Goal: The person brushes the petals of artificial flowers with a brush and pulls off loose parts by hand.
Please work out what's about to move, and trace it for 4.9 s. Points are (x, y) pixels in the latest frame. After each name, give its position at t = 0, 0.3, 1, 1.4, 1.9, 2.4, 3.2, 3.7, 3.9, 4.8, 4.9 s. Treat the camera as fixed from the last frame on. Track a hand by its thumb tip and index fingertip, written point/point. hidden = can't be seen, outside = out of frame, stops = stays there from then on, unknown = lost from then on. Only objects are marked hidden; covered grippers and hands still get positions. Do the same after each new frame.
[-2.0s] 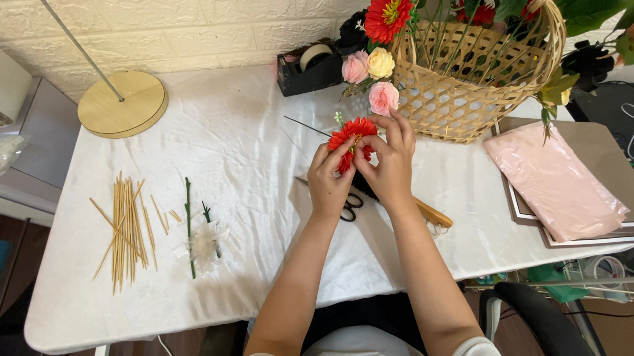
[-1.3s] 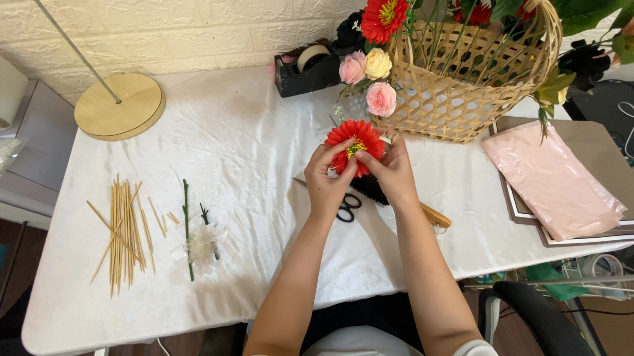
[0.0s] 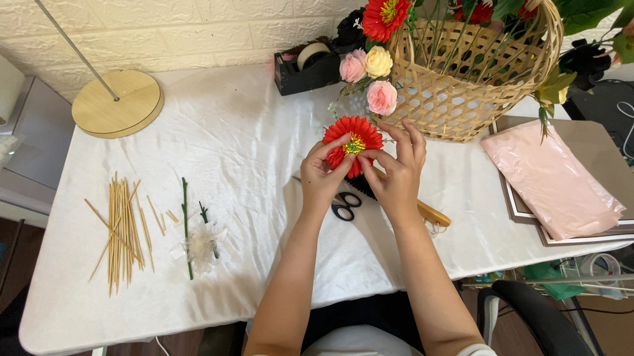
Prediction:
red artificial flower with wire stem: (354, 145) (353, 145) (353, 145) (353, 144) (352, 143) (352, 143) (344, 139) (351, 152) (337, 155) stops
left hand: (357, 155)/(348, 131) (357, 155)/(350, 132) (357, 154)/(349, 130) (356, 153)/(349, 130) (353, 152)/(346, 128) (353, 152)/(345, 128) (340, 146)/(340, 127) (339, 163)/(318, 124) (324, 160)/(317, 145) (318, 180)/(317, 152) (327, 180)/(330, 172)
right hand: (360, 153)/(362, 155) (359, 154)/(361, 155) (355, 157)/(359, 158) (357, 157)/(360, 158) (355, 156)/(358, 157) (356, 160)/(360, 161) (372, 189)/(372, 178) (358, 164)/(357, 149) (347, 162)/(343, 153) (339, 160)/(338, 155) (339, 162)/(338, 157)

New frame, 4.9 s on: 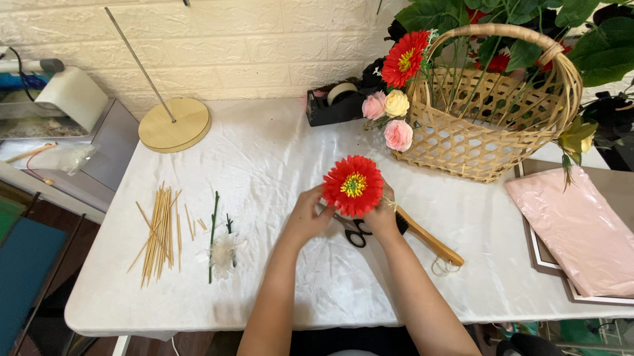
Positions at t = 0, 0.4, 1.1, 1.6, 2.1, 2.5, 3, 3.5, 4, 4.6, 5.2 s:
red artificial flower with wire stem: (354, 186) (335, 174) (341, 182) (337, 178) (338, 182) (335, 183) (340, 189) (348, 201) (340, 195) (322, 169) (339, 180)
wooden brush with black bristles: (414, 226) (396, 217) (400, 214) (394, 198) (401, 204) (415, 205) (407, 211) (395, 192) (413, 185) (404, 211) (437, 250)
left hand: (339, 206)/(342, 199) (327, 177)/(326, 178) (325, 182)/(325, 182) (324, 183)/(327, 180) (327, 182)/(329, 177) (318, 183)/(323, 178) (327, 185)/(331, 183) (348, 196)/(345, 188) (337, 190)/(332, 185) (331, 190)/(328, 193) (338, 197)/(335, 194)
right hand: (356, 191)/(356, 187) (391, 221)/(409, 202) (392, 224)/(405, 200) (400, 211)/(422, 187) (407, 213)/(410, 193) (416, 213)/(416, 192) (406, 221)/(406, 199) (393, 202)/(404, 173) (409, 199)/(429, 178) (398, 222)/(407, 203) (355, 188)/(356, 192)

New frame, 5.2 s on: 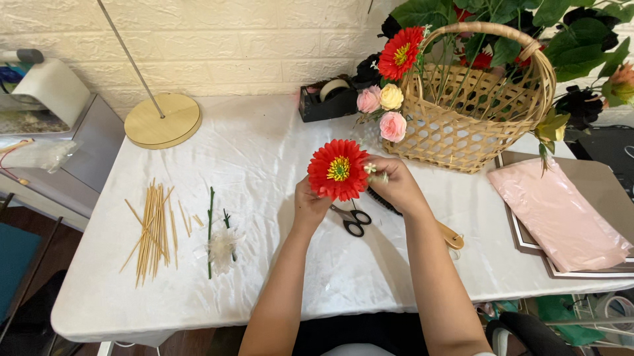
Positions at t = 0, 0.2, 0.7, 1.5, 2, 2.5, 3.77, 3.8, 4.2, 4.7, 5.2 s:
red artificial flower with wire stem: (339, 170) (343, 169) (354, 179) (358, 209) (332, 172) (313, 168) (297, 166) (299, 165) (297, 164) (300, 156) (301, 148)
wooden brush with black bristles: (408, 212) (408, 212) (408, 212) (408, 212) (408, 212) (415, 173) (439, 183) (434, 181) (405, 196) (382, 183) (439, 187)
left hand: (336, 188)/(334, 185) (341, 189)/(339, 177) (350, 193)/(347, 184) (359, 196)/(356, 188) (334, 177)/(332, 171) (333, 175)/(321, 162) (326, 172)/(322, 170) (327, 172)/(324, 171) (324, 173)/(319, 170) (327, 171)/(320, 166) (322, 172)/(314, 162)
right hand: (357, 176)/(358, 179) (355, 189)/(357, 179) (369, 184)/(368, 179) (364, 189)/(365, 185) (384, 185)/(385, 163) (413, 194)/(430, 167) (437, 200)/(444, 173) (436, 198)/(443, 170) (411, 210)/(406, 180) (387, 201)/(382, 167) (440, 204)/(443, 171)

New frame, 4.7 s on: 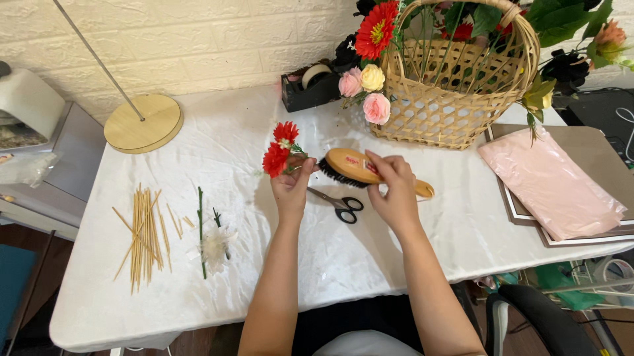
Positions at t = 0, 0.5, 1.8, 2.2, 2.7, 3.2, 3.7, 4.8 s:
red artificial flower with wire stem: (282, 149) (282, 141) (320, 160) (329, 165) (325, 164) (316, 148) (306, 152) (345, 157)
wooden brush with black bristles: (367, 170) (426, 169) (383, 164) (370, 160) (367, 168) (362, 177) (365, 170) (393, 151)
left hand: (311, 162)/(303, 157) (306, 163)/(297, 154) (318, 185)/(320, 187) (330, 188)/(333, 192) (333, 189)/(333, 192) (321, 173)/(321, 172) (314, 173)/(315, 174) (345, 179)/(349, 174)
right hand: (374, 187)/(366, 153) (428, 186)/(428, 152) (382, 178)/(392, 148) (369, 176)/(378, 147) (365, 183)/(375, 154) (363, 185)/(369, 160) (366, 182)/(374, 154) (390, 164)/(402, 134)

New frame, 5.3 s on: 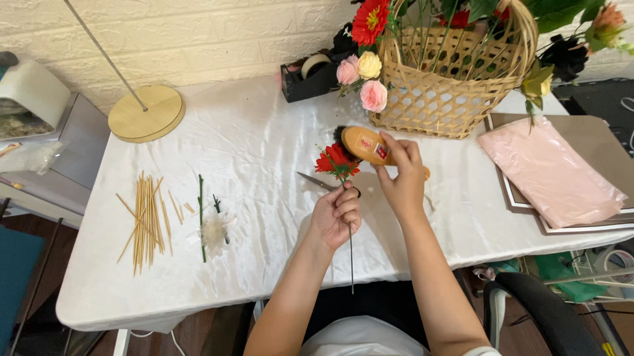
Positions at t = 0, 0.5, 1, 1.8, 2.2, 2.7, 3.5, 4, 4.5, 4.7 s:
red artificial flower with wire stem: (337, 163) (331, 154) (324, 146) (324, 150) (325, 149) (316, 138) (342, 151) (330, 143) (320, 137) (336, 154)
wooden brush with black bristles: (375, 150) (377, 157) (370, 166) (387, 161) (371, 169) (370, 167) (386, 153) (375, 161) (376, 164) (381, 148)
left hand: (346, 186)/(345, 185) (341, 179)/(341, 176) (331, 172)/(326, 174) (328, 172)/(328, 181) (331, 174)/(328, 180) (320, 162)/(320, 163) (347, 178)/(346, 180) (337, 170)/(337, 170) (329, 162)/(331, 161) (337, 178)/(344, 179)
right hand: (375, 163)/(383, 132) (374, 169)/(386, 140) (363, 181)/(379, 149) (382, 174)/(401, 144) (370, 181)/(379, 152) (368, 180)/(379, 150) (379, 166)/(401, 139) (365, 173)/(388, 147) (366, 177)/(389, 148) (375, 166)/(395, 136)

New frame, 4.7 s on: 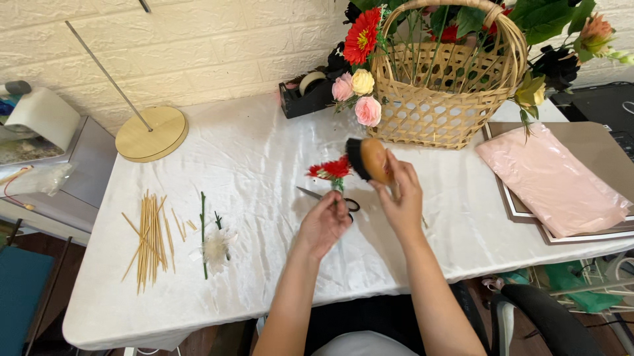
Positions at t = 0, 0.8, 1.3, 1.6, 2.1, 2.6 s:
red artificial flower with wire stem: (332, 170) (265, 181) (244, 176) (270, 174) (258, 178) (227, 167)
wooden brush with black bristles: (375, 163) (393, 175) (410, 176) (368, 182) (393, 185) (396, 194)
left hand: (334, 193)/(340, 194) (298, 174)/(293, 171) (278, 172)/(276, 169) (303, 174)/(301, 175) (291, 175)/(285, 180) (267, 167)/(260, 166)
right hand: (371, 181)/(388, 151) (394, 182)/(372, 168) (410, 186)/(391, 160) (369, 194)/(345, 174) (390, 197)/(371, 174) (392, 206)/(373, 179)

